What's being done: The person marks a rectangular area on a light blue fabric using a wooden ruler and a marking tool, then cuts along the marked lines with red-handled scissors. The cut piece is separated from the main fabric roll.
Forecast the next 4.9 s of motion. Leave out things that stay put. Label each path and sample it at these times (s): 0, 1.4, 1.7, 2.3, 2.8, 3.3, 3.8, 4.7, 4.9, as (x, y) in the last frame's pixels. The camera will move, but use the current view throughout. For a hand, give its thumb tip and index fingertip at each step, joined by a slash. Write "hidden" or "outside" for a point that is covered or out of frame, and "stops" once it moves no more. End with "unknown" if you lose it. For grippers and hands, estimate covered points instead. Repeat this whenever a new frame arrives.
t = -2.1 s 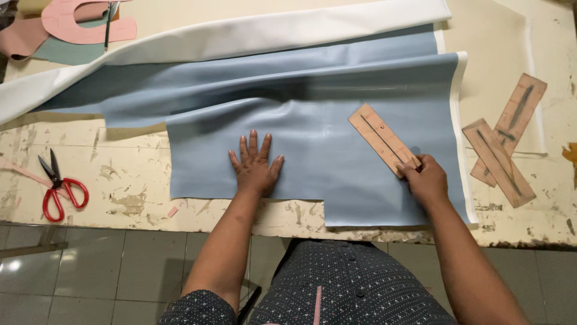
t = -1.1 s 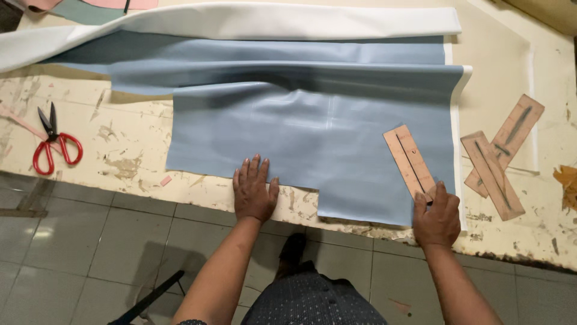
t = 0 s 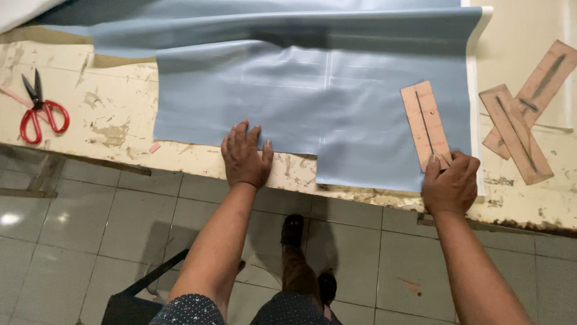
slotted wooden ruler: (426, 126) (444, 142) (403, 137) (402, 138) (403, 141) (402, 145) stops
thin gold marking pen: hidden (458, 176) (441, 174) (413, 171) (412, 174) (412, 180) stops
left hand: (268, 142)/(256, 125) (230, 159)/(215, 138) (226, 167)/(215, 146) (233, 124)/(222, 103) (235, 101)/(221, 77) (235, 104)/(221, 81) (235, 106)/(220, 81) (236, 109)/(222, 86) (237, 108)/(224, 87)
right hand: (433, 160)/(455, 155) (444, 173)/(461, 180) (401, 164)/(424, 163) (400, 163)/(421, 162) (400, 168)/(421, 165) (401, 173)/(421, 172) stops

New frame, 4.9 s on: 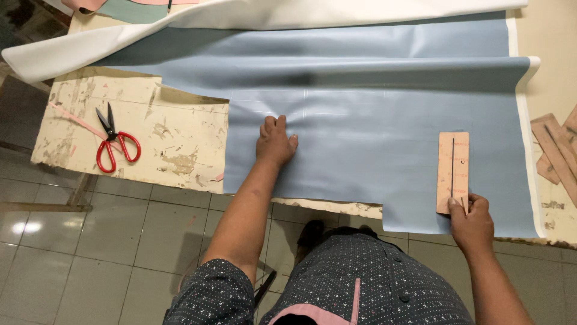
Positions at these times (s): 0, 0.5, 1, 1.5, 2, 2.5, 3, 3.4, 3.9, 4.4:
slotted wooden ruler: (453, 172) (453, 174) (453, 174) (453, 174) (453, 175) (453, 175) (452, 174) (452, 174) (457, 141) (457, 141)
thin gold marking pen: (463, 206) (464, 206) (463, 207) (463, 207) (463, 208) (463, 208) (462, 207) (462, 204) (475, 167) (443, 144)
left hand: (296, 137)/(282, 117) (293, 139)/(283, 112) (302, 129)/(284, 107) (305, 122)/(283, 107) (311, 136)/(285, 111) (313, 144)/(284, 115) (317, 163)/(298, 136) (345, 212)/(338, 192) (322, 191)/(316, 178) (165, 140)/(128, 129)
right hand: (453, 201)/(471, 199) (453, 203)/(471, 201) (453, 202)/(471, 200) (453, 203)/(470, 201) (453, 202)/(470, 201) (453, 204)/(471, 201) (453, 203)/(471, 201) (453, 201)/(469, 198) (461, 172)/(478, 164) (431, 147)/(443, 139)

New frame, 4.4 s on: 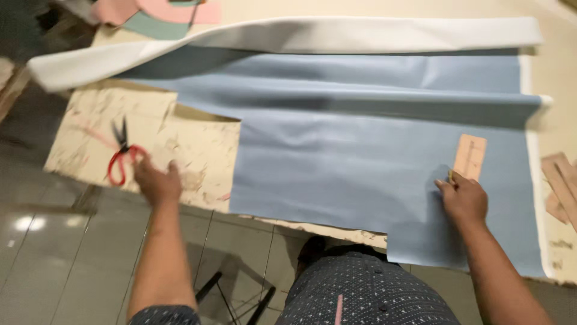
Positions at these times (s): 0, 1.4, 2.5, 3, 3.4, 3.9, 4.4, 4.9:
light blue fabric sheet: (347, 140) (347, 140) (348, 143) (346, 142) (350, 140) (336, 137) stops
thin gold marking pen: (450, 176) (464, 194) stops
red-handled scissors: (125, 150) (400, 293) (407, 321) (410, 324) (415, 303) (350, 280) (342, 250) (344, 248)
left hand: (175, 156)/(140, 144) (363, 279)/(365, 284) (380, 226)/(376, 220) (364, 221)/(370, 224) (359, 253)/(352, 248) (326, 227)/(337, 227) (332, 228)/(340, 227) (332, 226)/(340, 226)
right hand: (438, 179)/(450, 172) (386, 292)/(367, 281) outside outside/(414, 324) outside/(412, 309) (342, 285)/(333, 276) (339, 254)/(324, 243) (342, 248)/(327, 240)

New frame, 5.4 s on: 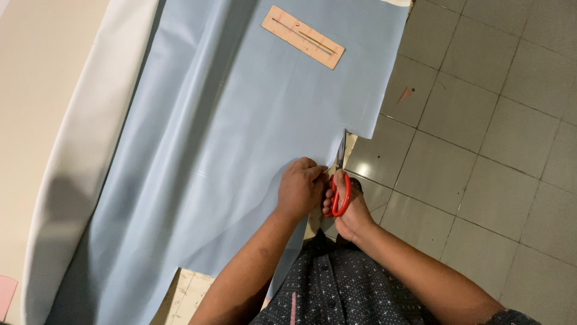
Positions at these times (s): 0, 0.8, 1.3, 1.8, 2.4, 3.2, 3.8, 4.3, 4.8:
light blue fabric sheet: (230, 146) (230, 146) (228, 146) (228, 146) (248, 132) (266, 123) stops
red-handled scissors: (339, 168) (339, 166) (338, 164) (371, 162) (391, 129) (372, 132) (371, 133) (358, 128) (353, 123)
left hand: (320, 178)/(325, 168) (319, 177)/(325, 168) (316, 177)/(325, 168) (321, 180)/(323, 167) (344, 130)/(344, 129) (349, 133)/(349, 132) (348, 133)/(348, 130) (352, 125)/(351, 124) (349, 126)/(349, 123)
right hand: (341, 173)/(332, 183) (342, 169)/(330, 180) (338, 169)/(330, 181) (375, 168)/(367, 180) (401, 130)/(404, 141) (382, 133)/(380, 145) (381, 137)/(387, 147) (366, 131)/(373, 139) (361, 125)/(365, 136)

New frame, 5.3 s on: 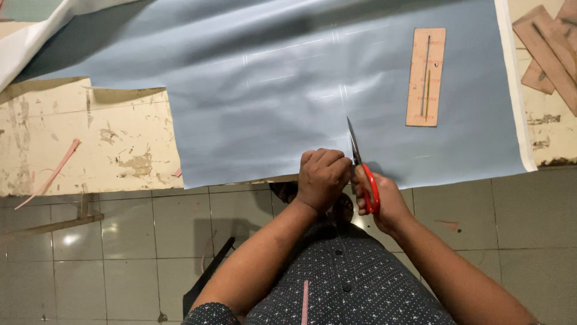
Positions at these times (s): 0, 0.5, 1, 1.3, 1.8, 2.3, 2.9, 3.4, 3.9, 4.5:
light blue fabric sheet: (296, 79) (296, 78) (298, 79) (295, 78) (293, 74) (293, 72) (291, 68) (291, 63) (291, 64) (295, 74)
red-handled scissors: (358, 161) (355, 145) (353, 130) (351, 121) (349, 105) (348, 92) (345, 78) (346, 70) (346, 68) (370, 116)
left hand: (348, 168)/(348, 164) (349, 167)/(348, 163) (350, 168)/(347, 163) (343, 170)/(344, 165) (335, 165)/(337, 160) (333, 166)/(335, 163) (331, 164)/(332, 161) (330, 172)/(331, 168) (331, 176)/(331, 173) (337, 176)/(337, 170)
right hand: (361, 168)/(354, 180) (357, 151)/(350, 167) (354, 134)/(353, 153) (348, 126)/(351, 147) (348, 111)/(347, 131) (345, 96)/(345, 116) (343, 81)/(341, 104) (341, 73)/(339, 96) (345, 72)/(341, 92) (371, 125)/(370, 131)

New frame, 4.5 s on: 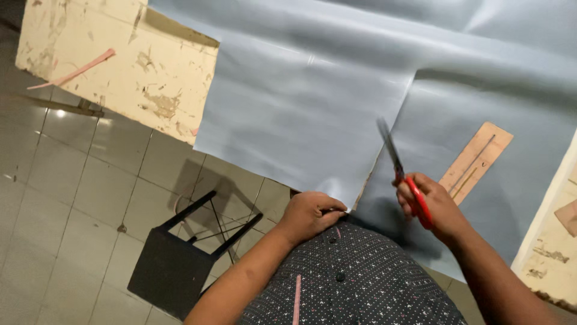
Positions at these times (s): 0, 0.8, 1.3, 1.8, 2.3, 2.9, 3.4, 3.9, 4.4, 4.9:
light blue fabric sheet: (352, 99) (349, 97) (343, 94) (341, 93) (338, 96) (337, 90) (336, 89) (338, 88) stops
red-handled scissors: (400, 172) (360, 162) (359, 137) (370, 120) (401, 94) (465, 103) (452, 102) (453, 94) (445, 90) (476, 114)
left hand: (341, 214)/(344, 208) (344, 206)/(344, 199) (313, 185)/(326, 194) (341, 198)/(338, 195) (344, 197)/(343, 198) (399, 108)/(381, 94) (389, 97)/(381, 97) (403, 88)/(396, 82) (402, 88)/(399, 93) (358, 158)/(351, 138)
right hand: (396, 183)/(392, 184) (371, 181)/(382, 159) (365, 156)/(383, 140) (369, 139)/(392, 127) (405, 113)/(421, 107) (471, 108)/(465, 123) (459, 102)/(457, 120) (466, 97)/(463, 114) (459, 92)/(453, 107) (481, 139)/(478, 116)

